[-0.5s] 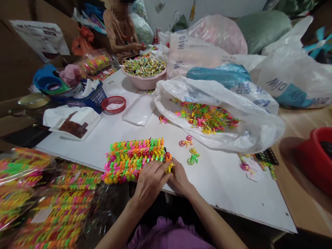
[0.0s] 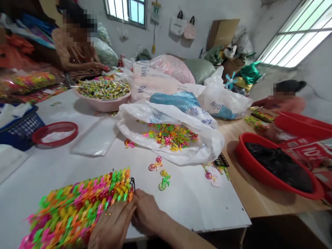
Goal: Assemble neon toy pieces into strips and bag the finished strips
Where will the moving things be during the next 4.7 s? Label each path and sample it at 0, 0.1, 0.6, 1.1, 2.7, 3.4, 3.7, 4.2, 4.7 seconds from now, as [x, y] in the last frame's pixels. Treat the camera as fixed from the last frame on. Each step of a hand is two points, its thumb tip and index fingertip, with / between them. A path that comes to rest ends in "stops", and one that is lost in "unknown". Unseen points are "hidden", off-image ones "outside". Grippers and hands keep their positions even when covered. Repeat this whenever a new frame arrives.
neon toy strip on black plastic grid: [83, 207] [86, 208] [78, 219] [81, 219] [70, 214] [62, 222] [64, 217] [60, 213] [68, 216]
pink toy bicycle: hidden hidden [162, 144] [136, 183] hidden hidden hidden hidden hidden
yellow toy bicycle: hidden hidden hidden hidden hidden hidden hidden [143, 153] [139, 188]
left hand: [122, 220]/[135, 207] [121, 223]/[134, 211] [122, 198]/[122, 187] [134, 187]/[137, 181] [126, 184]/[131, 185] [124, 180]/[129, 181] [124, 178]/[128, 178] [121, 172]/[125, 171] [119, 207]/[124, 199]
right hand: [130, 213]/[128, 208] [141, 203]/[137, 201] [167, 149]/[166, 148] [135, 187]/[134, 185] [181, 134]/[180, 133] [162, 138]/[161, 137] [156, 136]/[154, 134] [149, 156]/[149, 148] [129, 199]/[129, 199]

